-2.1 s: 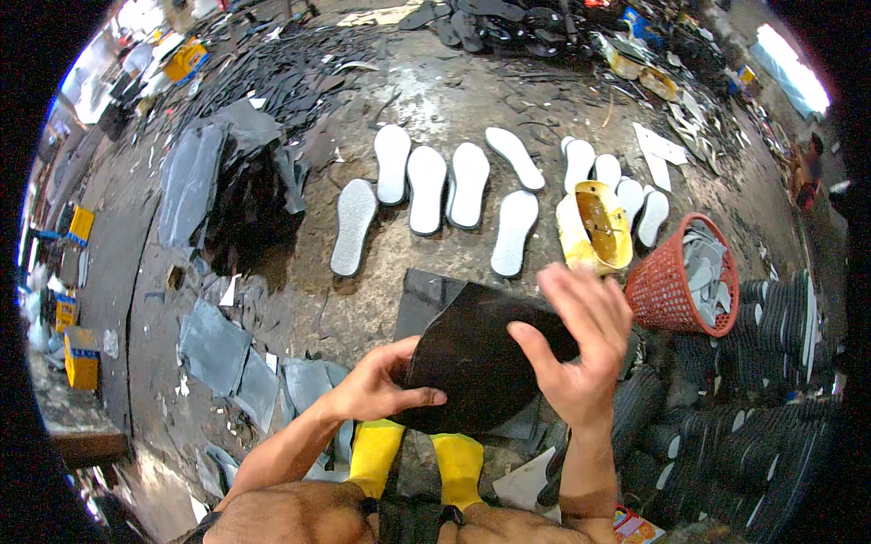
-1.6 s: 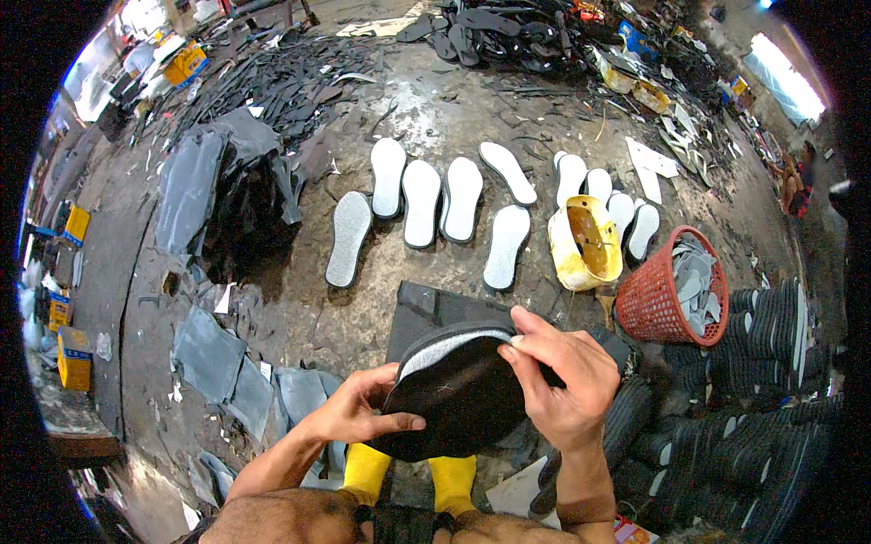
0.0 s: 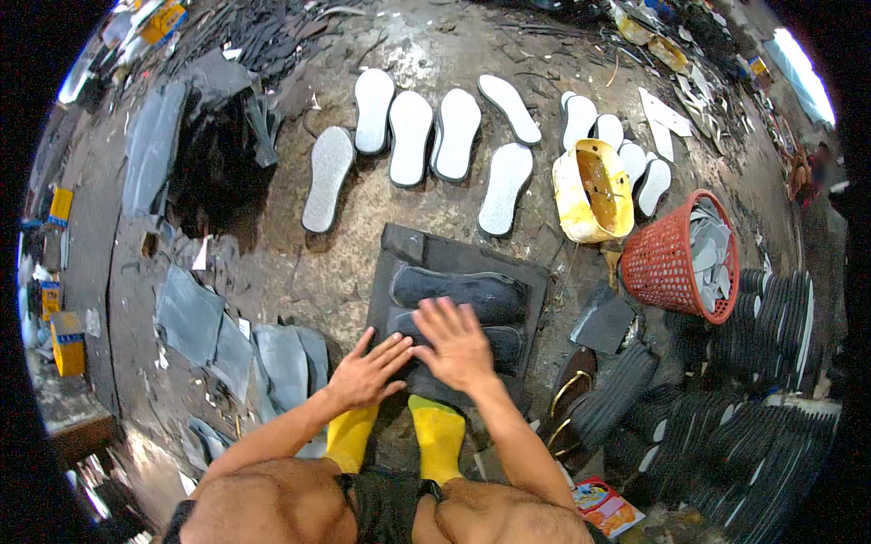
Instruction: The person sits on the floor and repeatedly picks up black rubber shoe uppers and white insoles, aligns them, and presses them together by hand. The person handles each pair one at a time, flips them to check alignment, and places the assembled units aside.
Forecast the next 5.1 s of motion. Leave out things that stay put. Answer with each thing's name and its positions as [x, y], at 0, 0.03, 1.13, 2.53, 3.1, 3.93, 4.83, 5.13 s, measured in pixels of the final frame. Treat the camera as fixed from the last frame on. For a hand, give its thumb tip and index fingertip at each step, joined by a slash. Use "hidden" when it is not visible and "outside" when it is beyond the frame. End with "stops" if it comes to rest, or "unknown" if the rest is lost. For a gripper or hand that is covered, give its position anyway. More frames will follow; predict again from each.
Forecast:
black rubber sheet with attached soles: [456, 316] [456, 316] [154, 145] stops
thin gray-black rubber sheet: [290, 369] [290, 369] [356, 314] [351, 349] [353, 271] [438, 327] [442, 338] [438, 334]
left hand: [404, 386]/[409, 349] [406, 386]/[410, 349] [278, 327]/[278, 343] [293, 352]/[294, 335] [340, 227]/[340, 204] [425, 367]/[435, 335] [399, 374]/[405, 349] [366, 371]/[369, 346]
right hand: [417, 349]/[420, 312] [439, 343]/[444, 307] [507, 329]/[515, 307] [372, 298]/[372, 258] [402, 313]/[407, 254] [461, 346]/[461, 326] [452, 136]/[464, 110] [556, 138]/[582, 126]

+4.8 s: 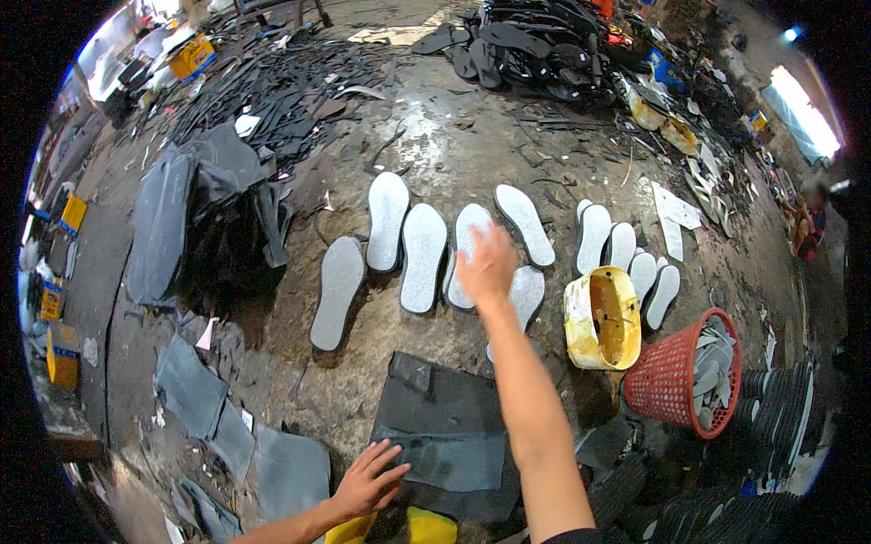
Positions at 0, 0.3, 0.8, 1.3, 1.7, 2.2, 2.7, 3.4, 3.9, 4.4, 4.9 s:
thin gray-black rubber sheet: [444, 460] [439, 456] [443, 457] [441, 459] [457, 482] stops
black sole with white insole: [592, 238] [592, 238] [572, 218] [579, 215] [509, 274] [509, 502] [450, 456] [433, 442] [467, 480] [482, 467] [444, 448]
left hand: [399, 486]/[407, 467] [368, 482]/[372, 463] [377, 481]/[383, 465] [376, 486]/[382, 468] [391, 434]/[377, 391] [426, 481]/[433, 462] [418, 487]/[417, 444] [414, 482]/[424, 453] [414, 506]/[421, 456] [431, 528]/[422, 448] [424, 526]/[396, 430]
right hand: [466, 256]/[479, 228] [569, 250]/[595, 235] [552, 241]/[571, 244] [560, 218]/[570, 231] [490, 318]/[483, 267] [499, 474]/[499, 432] [457, 467]/[470, 423] [440, 486]/[467, 444] [557, 429]/[582, 385] [584, 399]/[592, 375] [444, 488]/[479, 428]

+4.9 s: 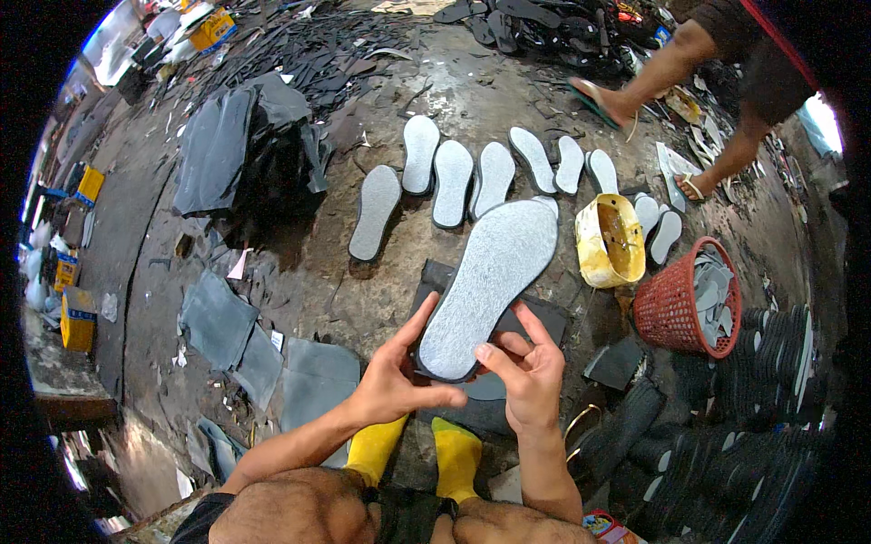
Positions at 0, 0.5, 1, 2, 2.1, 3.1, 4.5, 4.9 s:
black sole with white insole: [487, 286] [440, 280] [431, 280] [423, 271] [431, 272] [443, 266] [465, 270] [474, 277]
left hand: [461, 394]/[437, 299] [438, 341]/[414, 285] [434, 331]/[408, 280] [421, 323]/[398, 270] [422, 322]/[400, 268] [463, 373]/[410, 275] [447, 357]/[443, 310] [452, 362]/[451, 316]
right hand: [481, 351]/[509, 301] [589, 269]/[599, 251] [634, 257]/[639, 251] [464, 390]/[445, 366] [480, 350]/[494, 299] [456, 327]/[499, 267] [476, 338]/[520, 287] [478, 339]/[529, 277]

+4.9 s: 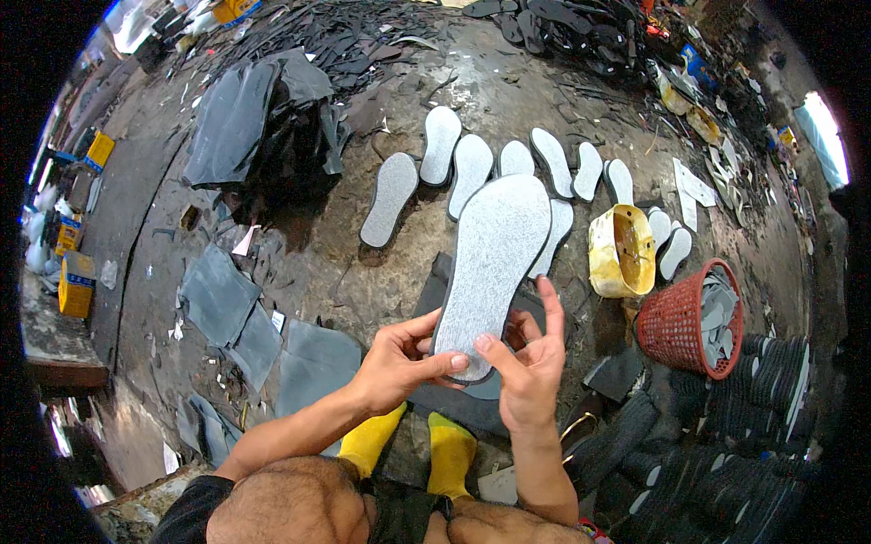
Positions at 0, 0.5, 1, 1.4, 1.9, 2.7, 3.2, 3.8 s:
thin gray-black rubber sheet: [479, 388] [479, 388] [479, 388] [479, 388] [475, 349] [474, 341] stops
black sole with white insole: [491, 275] [506, 342] [512, 344] [516, 343] [615, 337] [475, 366] stops
left hand: [462, 359]/[463, 312] [388, 309]/[452, 341] [411, 321]/[430, 316] [432, 333]/[446, 330] [445, 339]/[451, 334] [416, 359]/[412, 351] [414, 360]/[407, 352] [449, 391]/[464, 378]
right hand: [491, 338]/[545, 280] [597, 345]/[624, 300] [623, 302]/[606, 290] [594, 346]/[617, 316] [674, 365]/[694, 354] [527, 371]/[540, 357] [522, 372]/[535, 361] [521, 372]/[534, 364]

